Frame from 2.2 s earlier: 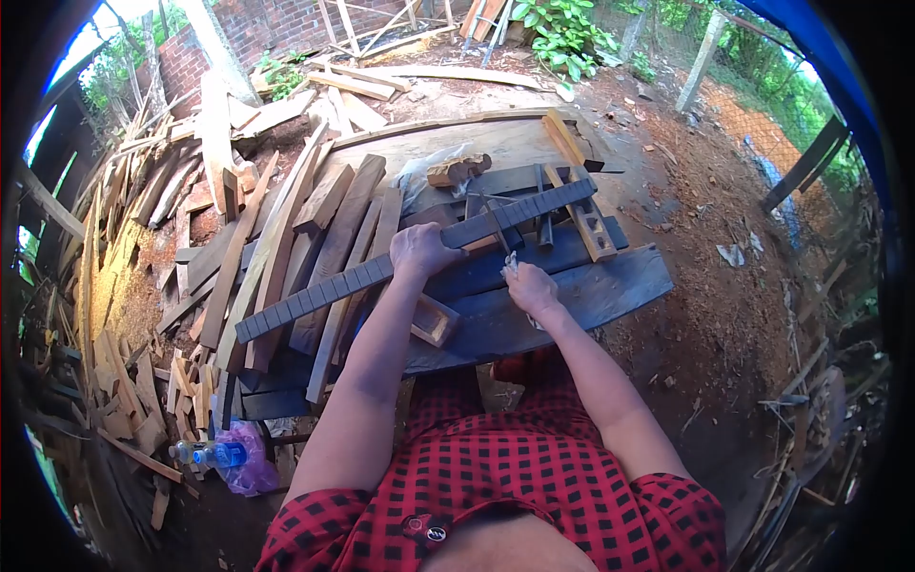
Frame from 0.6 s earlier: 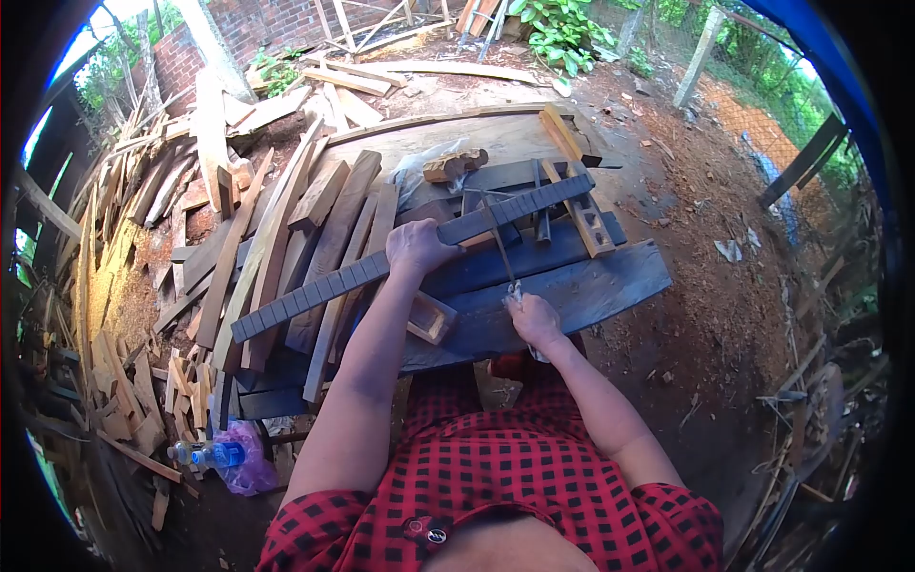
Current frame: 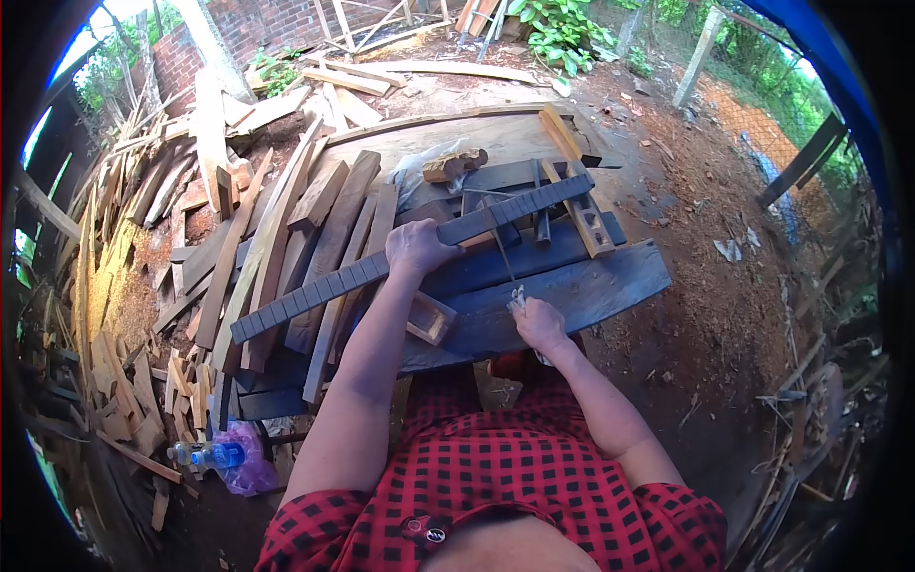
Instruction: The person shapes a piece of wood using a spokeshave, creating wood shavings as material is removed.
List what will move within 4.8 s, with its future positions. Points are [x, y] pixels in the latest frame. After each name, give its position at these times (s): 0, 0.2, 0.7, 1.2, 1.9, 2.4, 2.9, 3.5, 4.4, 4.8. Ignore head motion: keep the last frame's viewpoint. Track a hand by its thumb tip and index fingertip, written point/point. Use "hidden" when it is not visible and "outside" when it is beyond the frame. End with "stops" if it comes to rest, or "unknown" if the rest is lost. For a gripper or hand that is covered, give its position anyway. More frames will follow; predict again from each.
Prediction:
thin metal file with cloth-wrapped handle: [510, 273] [508, 249] [509, 257] [513, 264] [519, 265] [521, 266] [516, 264] [501, 246] [508, 270] [500, 249]
right hand: [510, 306]/[522, 311] [508, 274]/[518, 281] [508, 285]/[518, 292] [512, 292]/[522, 299] [517, 298]/[528, 304] [528, 301]/[532, 308] [529, 298]/[536, 306] [508, 274]/[516, 281] [516, 301]/[523, 307] [505, 280]/[513, 288]

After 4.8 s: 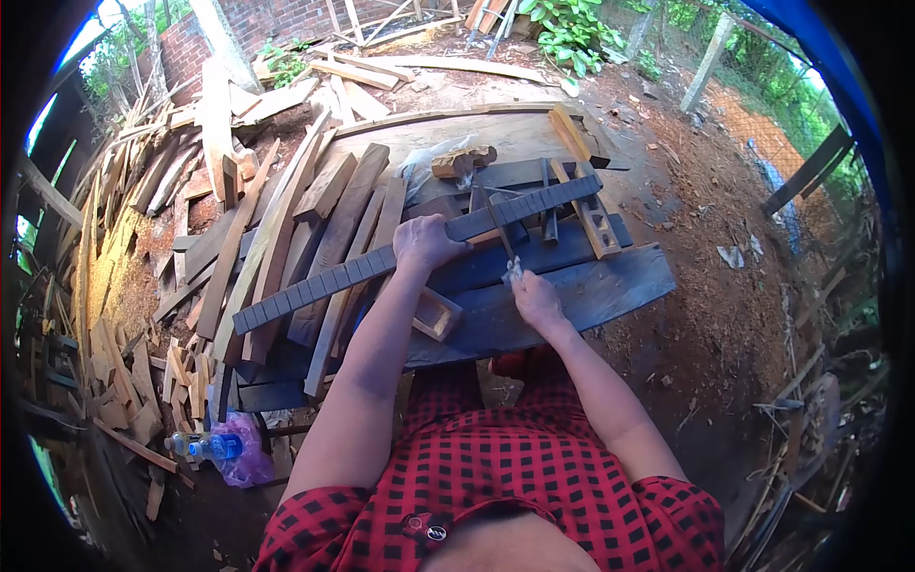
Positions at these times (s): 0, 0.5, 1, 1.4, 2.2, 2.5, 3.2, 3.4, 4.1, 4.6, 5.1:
thin metal file with cloth-wrapped handle: [508, 247] [504, 239] [508, 242] [518, 263] [515, 254] [519, 274] [524, 274] [519, 257] [510, 255] [509, 244] [515, 250]
right hand: [512, 278]/[519, 287] [507, 267]/[515, 275] [512, 272]/[520, 280] [522, 297]/[528, 305] [519, 283]/[525, 293] [525, 308]/[533, 317] [531, 308]/[538, 317] [524, 289]/[533, 297] [513, 285]/[520, 295] [510, 271]/[519, 280] [516, 279]/[526, 288]

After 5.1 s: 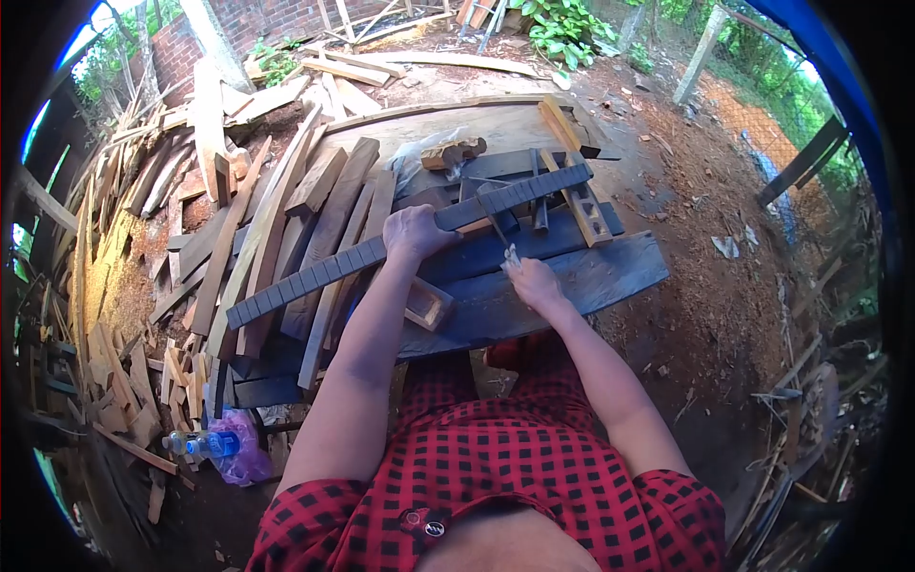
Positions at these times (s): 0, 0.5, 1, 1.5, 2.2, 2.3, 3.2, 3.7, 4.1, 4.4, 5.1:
thin metal file with cloth-wrapped handle: [505, 239] [510, 250] [510, 257] [513, 255] [510, 255] [516, 261] [508, 249] stops
right hand: [507, 267]/[517, 277] [514, 278]/[521, 288] [512, 286]/[523, 297] [523, 287]/[532, 291] [519, 285]/[527, 291] [526, 294]/[534, 299] [512, 276]/[520, 282] stops

